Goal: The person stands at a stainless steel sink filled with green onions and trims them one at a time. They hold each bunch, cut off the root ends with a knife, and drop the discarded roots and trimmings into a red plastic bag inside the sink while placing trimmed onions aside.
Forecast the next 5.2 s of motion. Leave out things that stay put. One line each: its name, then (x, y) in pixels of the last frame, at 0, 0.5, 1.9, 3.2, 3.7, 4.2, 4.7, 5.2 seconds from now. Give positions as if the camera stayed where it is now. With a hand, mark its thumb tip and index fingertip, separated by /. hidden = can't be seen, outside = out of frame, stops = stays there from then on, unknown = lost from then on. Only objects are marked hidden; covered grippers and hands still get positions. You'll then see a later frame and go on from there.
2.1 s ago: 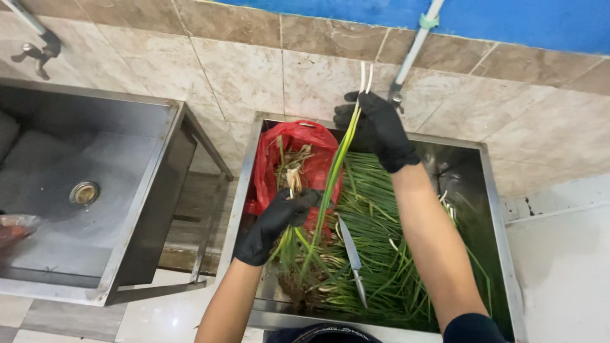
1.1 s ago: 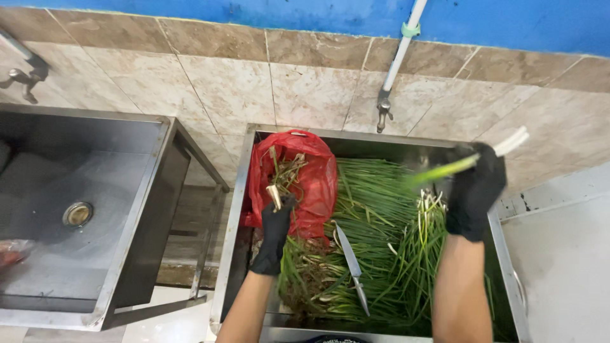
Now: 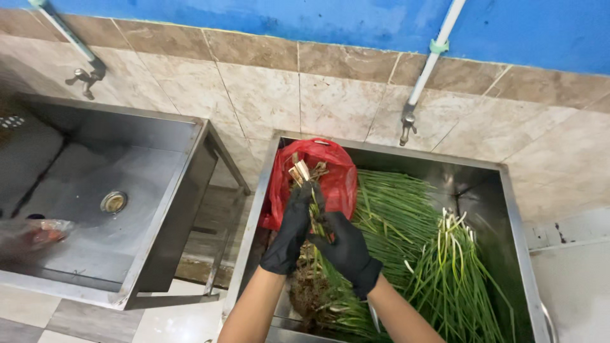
bunch of green onions: (313, 205) (276, 192) (276, 226) (282, 232) (276, 214) (289, 200) (297, 196) (309, 199)
green onion: hidden (347, 205) (292, 214) (297, 206) (276, 191) (298, 175) (307, 176) (327, 180)
left hand: (307, 183)/(317, 187) (282, 172)/(283, 173) (293, 209)/(302, 221) (299, 220)/(302, 216) (278, 193)/(282, 187) (297, 167)/(301, 163) (300, 159)/(305, 158) (320, 169)/(325, 164)
right hand: (312, 236)/(321, 218) (351, 201)/(346, 194) (302, 192)/(290, 186) (317, 171)/(317, 164) (298, 181)/(290, 179) (299, 202)/(291, 193) (332, 183)/(307, 186) (340, 195)/(334, 210)

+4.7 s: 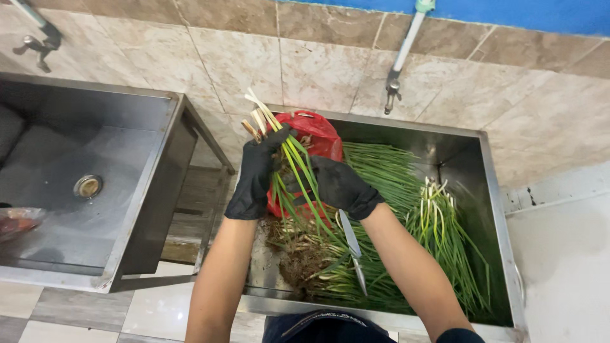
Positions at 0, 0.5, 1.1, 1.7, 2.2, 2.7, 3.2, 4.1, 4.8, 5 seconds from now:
bunch of green onions: (281, 171) (294, 175) (312, 189) (288, 195) (284, 192) (268, 206) (278, 204) (271, 208) (258, 200) (256, 195)
green onion: (291, 151) (312, 153) (438, 222) hidden hidden hidden hidden hidden hidden hidden
green onion: hidden hidden hidden (326, 173) (301, 169) (284, 179) (291, 174) (285, 186) (261, 189) (264, 182)
left hand: (283, 132)/(288, 131) (304, 142)/(309, 137) (309, 164)/(324, 157) (285, 172)/(298, 165) (302, 184)/(305, 186) (284, 193)/(289, 198) (288, 190)/(288, 187) (281, 185)/(286, 184) (251, 176)/(256, 175) (255, 169)/(259, 172)
right hand: (318, 157)/(291, 161) (326, 169)/(320, 185) (409, 215)/(412, 206) (331, 167)/(325, 166) (316, 162)/(314, 162) (288, 158)/(283, 154) (302, 154)/(298, 155) (286, 180)/(283, 175) (289, 154)/(295, 157) (291, 150)/(290, 123)

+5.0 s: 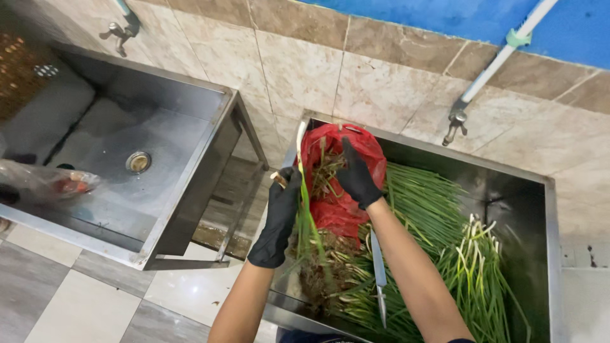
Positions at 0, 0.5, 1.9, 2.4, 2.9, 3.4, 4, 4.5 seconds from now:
bunch of green onions: (294, 202) (294, 183) (352, 210) (337, 201) (353, 227) (352, 226) (312, 229) (340, 203)
green onion: (304, 191) (321, 176) (481, 268) hidden hidden hidden hidden hidden
left hand: (297, 176)/(300, 179) (312, 164)/(312, 164) (344, 187)/(365, 178) (336, 207)/(345, 199) (352, 233)/(359, 234) (351, 233)/(354, 230) (307, 205)/(312, 214) (335, 171)/(340, 160)
right hand: (337, 162)/(341, 134) (323, 183)/(317, 178) (396, 242)/(401, 223) (338, 231)/(344, 209) (362, 225)/(359, 225) (381, 211)/(378, 209) (348, 142)/(348, 131) (353, 209)/(333, 206)

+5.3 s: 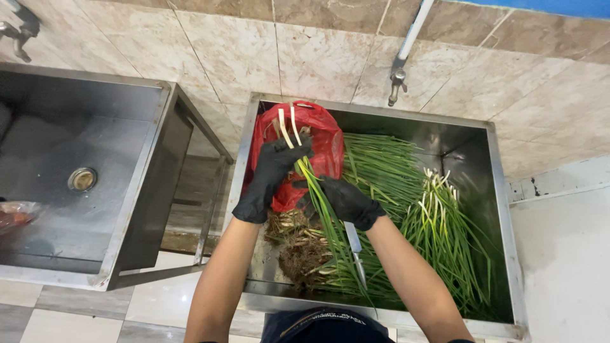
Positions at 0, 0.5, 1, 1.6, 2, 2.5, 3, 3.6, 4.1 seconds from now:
kitchen knife: (355, 245) (355, 245) (355, 245) (355, 245) (355, 245) (362, 237) (299, 207) (292, 204) (353, 235)
bunch of green onions: (310, 176) (352, 180) (431, 229) hidden hidden hidden hidden hidden hidden
small bunch of green onions: hidden hidden hidden (309, 248) (305, 212) (293, 206) (291, 213) (282, 217) (285, 221)
left hand: (303, 148)/(307, 141) (312, 167)/(315, 158) (306, 249)/(304, 231) (313, 252)/(304, 226) (313, 206)/(306, 183) (302, 206)/(291, 189) (299, 216)/(301, 212) (298, 213)/(299, 207) (292, 198)/(303, 190)
right hand: (319, 178)/(296, 185) (351, 196)/(348, 202) (387, 244)/(388, 233) (322, 237)/(320, 218) (357, 195)/(356, 187) (353, 244)/(360, 247) (323, 224)/(325, 219) (313, 209)/(321, 213) (350, 245)/(359, 239)

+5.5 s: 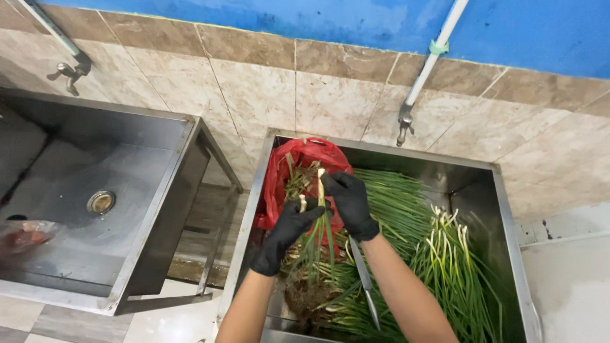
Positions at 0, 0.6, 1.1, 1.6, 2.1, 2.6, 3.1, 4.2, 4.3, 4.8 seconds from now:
small bunch of green onions: (305, 224) (294, 221) (293, 223) (278, 231) (283, 234) (288, 230) (256, 244) (304, 242) (301, 233) (314, 213)
thick green onion: (321, 205) (313, 207) (309, 202) (293, 218) (298, 217) (295, 209) (264, 224) (364, 194) (402, 197) (445, 247)
left hand: (322, 209)/(326, 207) (309, 202)/(315, 199) (311, 209)/(310, 208) (293, 218)/(295, 220) (298, 218)/(299, 225) (298, 227)/(297, 217) (264, 241)/(265, 238) (320, 227)/(329, 223) (305, 214)/(320, 211) (320, 207)/(334, 199)
right hand: (326, 180)/(326, 189) (330, 192)/(329, 189) (316, 199)/(317, 198) (300, 218)/(302, 212) (312, 209)/(312, 212) (308, 209)/(305, 206) (316, 146)/(315, 149) (374, 172)/(369, 178) (405, 181)/(402, 182) (319, 228)/(319, 214)

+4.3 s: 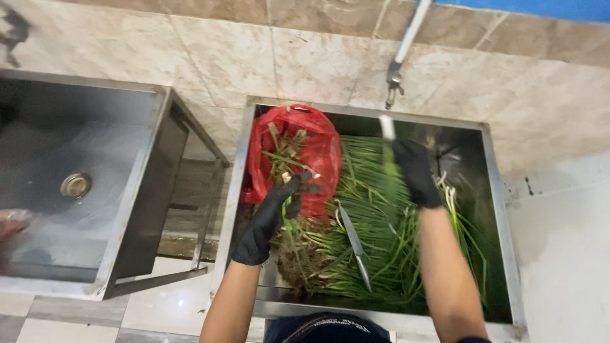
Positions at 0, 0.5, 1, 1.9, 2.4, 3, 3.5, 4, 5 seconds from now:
small bunch of green onions: (287, 205) (299, 184) (294, 191) (285, 199) (284, 194) (286, 190) (263, 198) (266, 203) (280, 218)
thick green onion: (390, 162) (433, 211) hidden hidden hidden hidden hidden hidden hidden
left hand: (291, 186)/(305, 181) (305, 177)/(320, 167) (285, 181)/(292, 174) (293, 196)/(292, 200) (291, 193)/(287, 198) (286, 197)/(285, 183) (268, 197)/(268, 200) (272, 195)/(273, 202) (273, 180)/(289, 198)
right hand: (393, 145)/(390, 146) (305, 198)/(304, 185) (311, 181)/(305, 180) (299, 182)/(300, 182) (297, 179)/(295, 183) (293, 182)/(290, 183) (319, 128)/(319, 134) (297, 144)/(293, 140) (343, 177)/(342, 170)

